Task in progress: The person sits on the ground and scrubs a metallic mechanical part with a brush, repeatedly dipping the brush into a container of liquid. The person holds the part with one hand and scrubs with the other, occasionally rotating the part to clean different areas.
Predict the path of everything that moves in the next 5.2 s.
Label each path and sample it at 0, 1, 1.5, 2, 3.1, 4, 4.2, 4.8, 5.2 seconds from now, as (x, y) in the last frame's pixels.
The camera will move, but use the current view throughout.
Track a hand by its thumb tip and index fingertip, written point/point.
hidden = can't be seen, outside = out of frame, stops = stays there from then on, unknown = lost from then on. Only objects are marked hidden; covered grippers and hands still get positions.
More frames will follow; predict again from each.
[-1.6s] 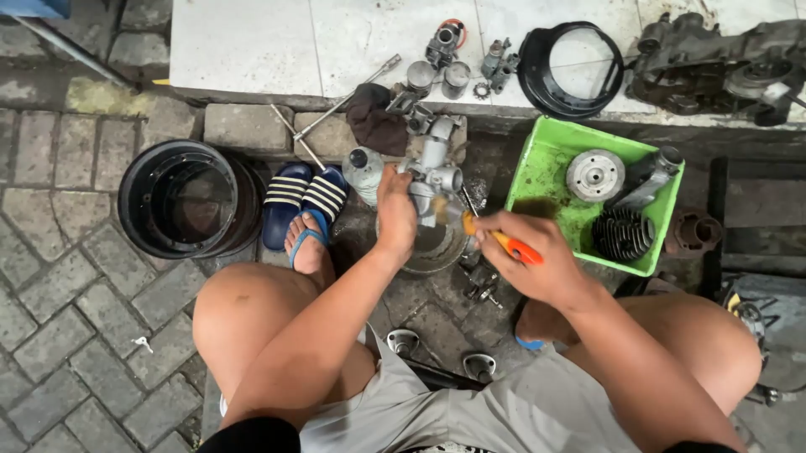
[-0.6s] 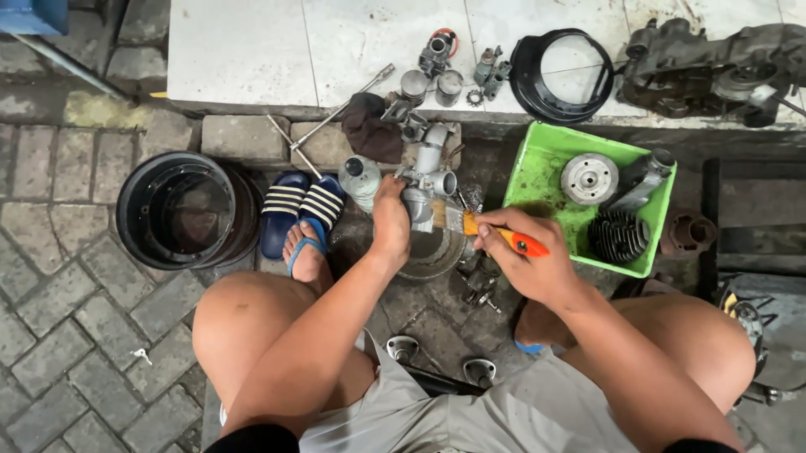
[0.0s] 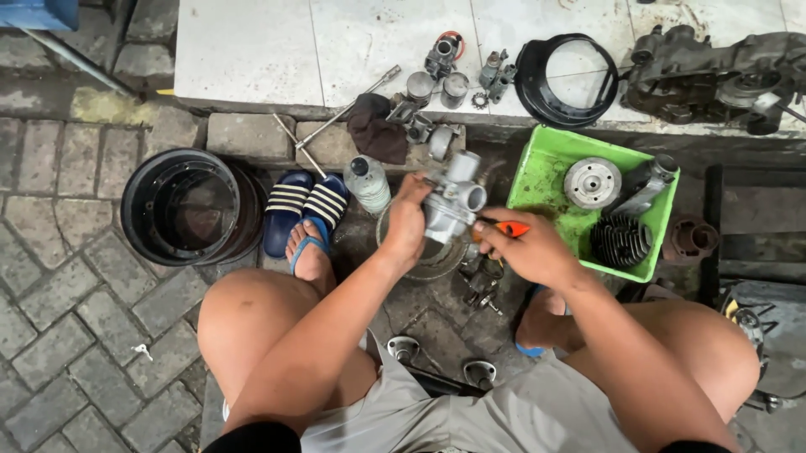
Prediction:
paintbrush with orange handle: (486, 228) (492, 223) (536, 203) (512, 207) (527, 188) (545, 196) (517, 197) (507, 212) (517, 197)
left hand: (436, 187)/(442, 183) (464, 187)/(446, 164) (435, 184)/(435, 171) (420, 187)/(439, 178) (425, 183)/(449, 183) (450, 202)/(446, 181) (452, 206)/(442, 179) (458, 210)/(443, 156) (459, 210)/(420, 136)
right hand: (479, 231)/(475, 219) (474, 221)/(469, 202) (539, 196)/(531, 193) (514, 200)/(507, 201) (527, 185)/(521, 182) (544, 192)/(539, 192) (512, 195)/(507, 189) (500, 212)/(495, 208) (510, 201)/(504, 193)

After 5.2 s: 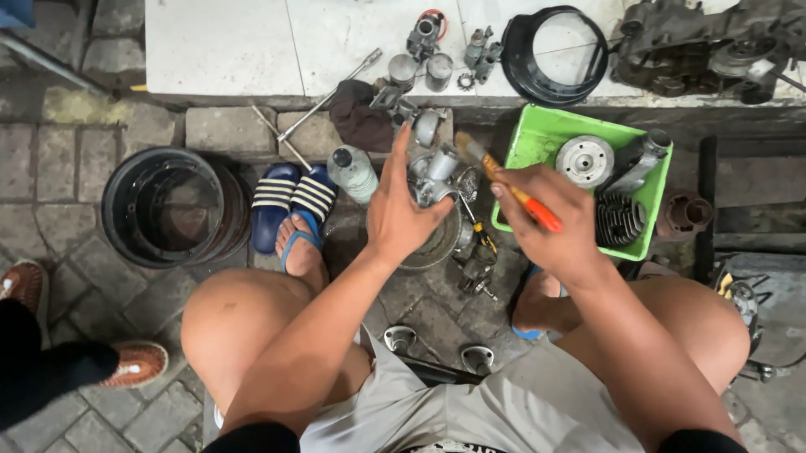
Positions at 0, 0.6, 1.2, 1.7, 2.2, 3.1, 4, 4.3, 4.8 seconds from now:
silver metal carburetor body: (435, 179) (424, 184) (405, 202) (415, 188) (443, 175) (426, 154) (427, 159) (431, 162) (431, 171)
paintbrush with orange handle: (506, 182) (496, 169) (485, 191) (479, 204) (509, 184) (482, 211) (480, 211) (500, 198) (484, 187)
left hand: (448, 198)/(404, 121) (439, 208)/(405, 156) (408, 202)/(386, 191) (415, 176)/(406, 174) (427, 163)/(428, 162) (423, 152)/(414, 147) (425, 152)/(410, 144) (420, 154)/(417, 144) (401, 154)/(410, 139)
right hand: (499, 187)/(493, 178) (489, 171)/(488, 165) (424, 244)/(428, 239) (484, 198)/(473, 202) (518, 181)/(506, 177) (481, 210)/(474, 212) (481, 216)/(480, 213) (502, 209)/(498, 200) (486, 197)/(478, 186)

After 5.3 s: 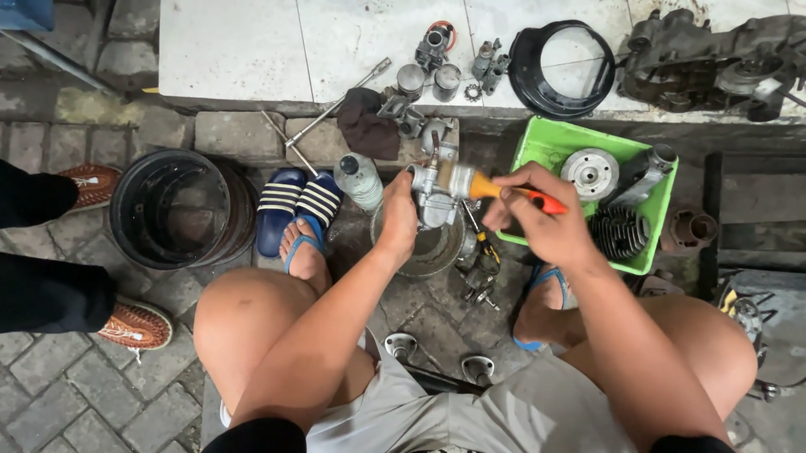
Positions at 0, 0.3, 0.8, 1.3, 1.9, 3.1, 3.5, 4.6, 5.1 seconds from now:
silver metal carburetor body: (435, 189) (433, 180) (431, 171) (425, 171) (426, 169) (423, 174) (431, 174) (441, 182) (442, 182)
paintbrush with orange handle: (496, 190) (492, 207) (485, 214) (480, 218) (489, 211) (495, 228) (506, 205) (502, 191) (501, 202)
left hand: (409, 169)/(427, 168) (404, 164)/(424, 168) (395, 169)/(409, 165) (397, 169)/(409, 150) (387, 171)/(395, 165) (381, 171)/(396, 170) (400, 162)/(400, 157) (414, 170)/(430, 157) (420, 173)/(436, 156)
right hand: (502, 195)/(489, 187) (495, 211)/(485, 209) (487, 221)/(479, 216) (483, 225)/(474, 218) (494, 218)/(487, 213) (503, 233)/(491, 231) (507, 216)/(504, 206) (506, 189)/(507, 192) (502, 201)/(502, 201)

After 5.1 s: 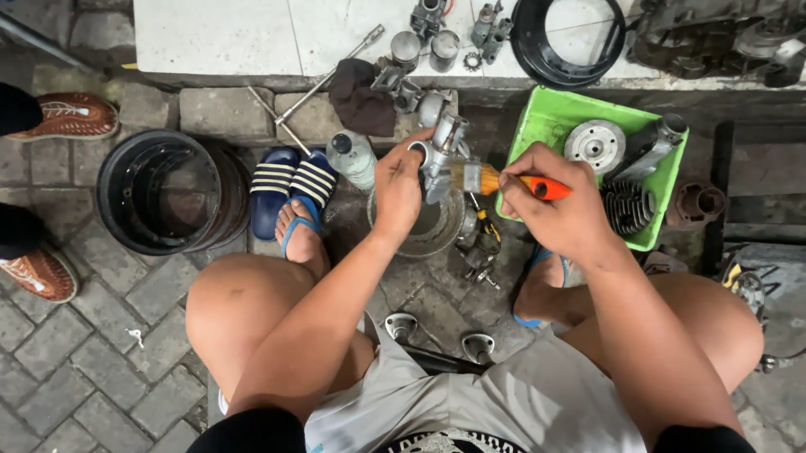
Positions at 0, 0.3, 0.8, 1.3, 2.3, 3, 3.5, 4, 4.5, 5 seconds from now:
silver metal carburetor body: (440, 160) (446, 161) (448, 164) (449, 162) (447, 154) (443, 156) (442, 165) (434, 156) (422, 147) (425, 148)
paintbrush with orange handle: (502, 181) (500, 192) (496, 203) (496, 202) (534, 156) (535, 150) (536, 147) (530, 155) (510, 185) (504, 181)
left hand: (416, 151)/(433, 132) (418, 153)/(440, 132) (421, 158)/(443, 139) (424, 158)/(447, 139) (424, 151)/(442, 129) (414, 146)/(434, 126) (398, 138)/(424, 129) (431, 146)/(418, 140) (418, 127)/(404, 128) (424, 136)/(415, 142)
right hand: (503, 180)/(504, 180) (504, 197)/(504, 189) (503, 207)/(499, 203) (498, 213)/(495, 207) (534, 153)/(536, 156) (543, 146)/(547, 148) (540, 145)/(541, 148) (531, 158)/(533, 156) (506, 186)/(511, 187) (500, 185)/(504, 183)

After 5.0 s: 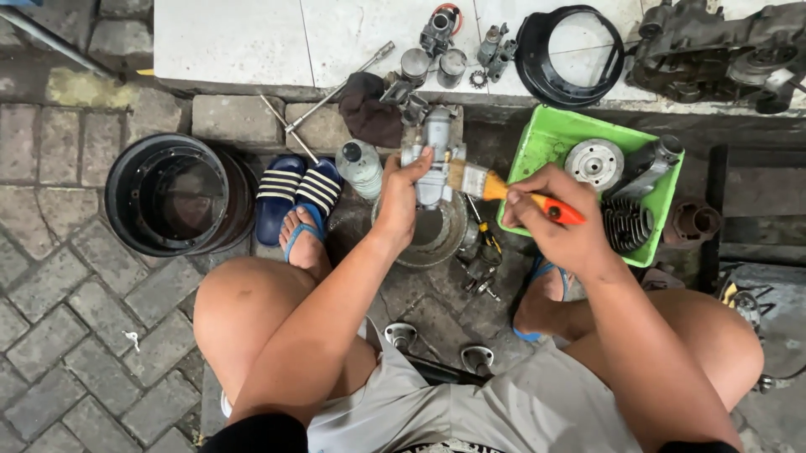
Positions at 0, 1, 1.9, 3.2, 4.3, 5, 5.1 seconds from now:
silver metal carburetor body: (433, 160) (433, 167) (443, 177) (439, 172) (451, 175) (454, 160) (453, 161)
paintbrush with orange handle: (510, 193) (507, 211) (507, 199) (507, 211) (524, 188) (519, 183) (518, 186)
left hand: (433, 147)/(423, 153) (406, 148)/(409, 143) (431, 149)/(435, 151) (416, 142)/(426, 147) (442, 151)/(436, 140) (456, 152)/(439, 157) (456, 159)/(439, 159)
right hand: (506, 196)/(510, 194) (509, 219)/(508, 211) (503, 206)/(498, 193) (500, 219)/(495, 203) (528, 187)/(524, 179) (518, 184)/(514, 177) (515, 186)/(511, 179)

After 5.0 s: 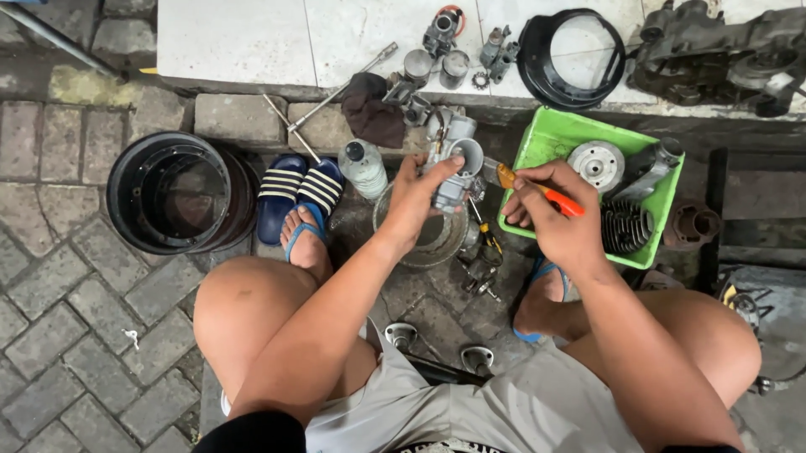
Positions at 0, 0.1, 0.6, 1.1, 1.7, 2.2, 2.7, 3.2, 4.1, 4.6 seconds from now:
silver metal carburetor body: (456, 161) (455, 162) (439, 171) (440, 162) (431, 158) (431, 158) (430, 155) (434, 163) (440, 167) (439, 170)
paintbrush with orange handle: (520, 184) (519, 187) (500, 198) (518, 198) (496, 221) (495, 222) (482, 224) (501, 208) (514, 202) (508, 207)
left hand: (458, 153)/(441, 158) (458, 159)/(441, 160) (428, 161)/(439, 169) (424, 159)/(433, 158) (414, 158)/(402, 152) (417, 161)/(408, 152) (417, 159)/(412, 155) (421, 156)/(420, 149) (415, 161)/(408, 145) (416, 155)/(411, 139)
right hand: (519, 185)/(515, 178) (517, 187)/(513, 180) (500, 198)/(494, 193) (522, 188)/(511, 192) (495, 208)/(497, 226) (493, 210)/(494, 228) (473, 225)/(471, 227) (500, 203)/(497, 213) (520, 193)/(515, 208) (512, 197)/(508, 214)

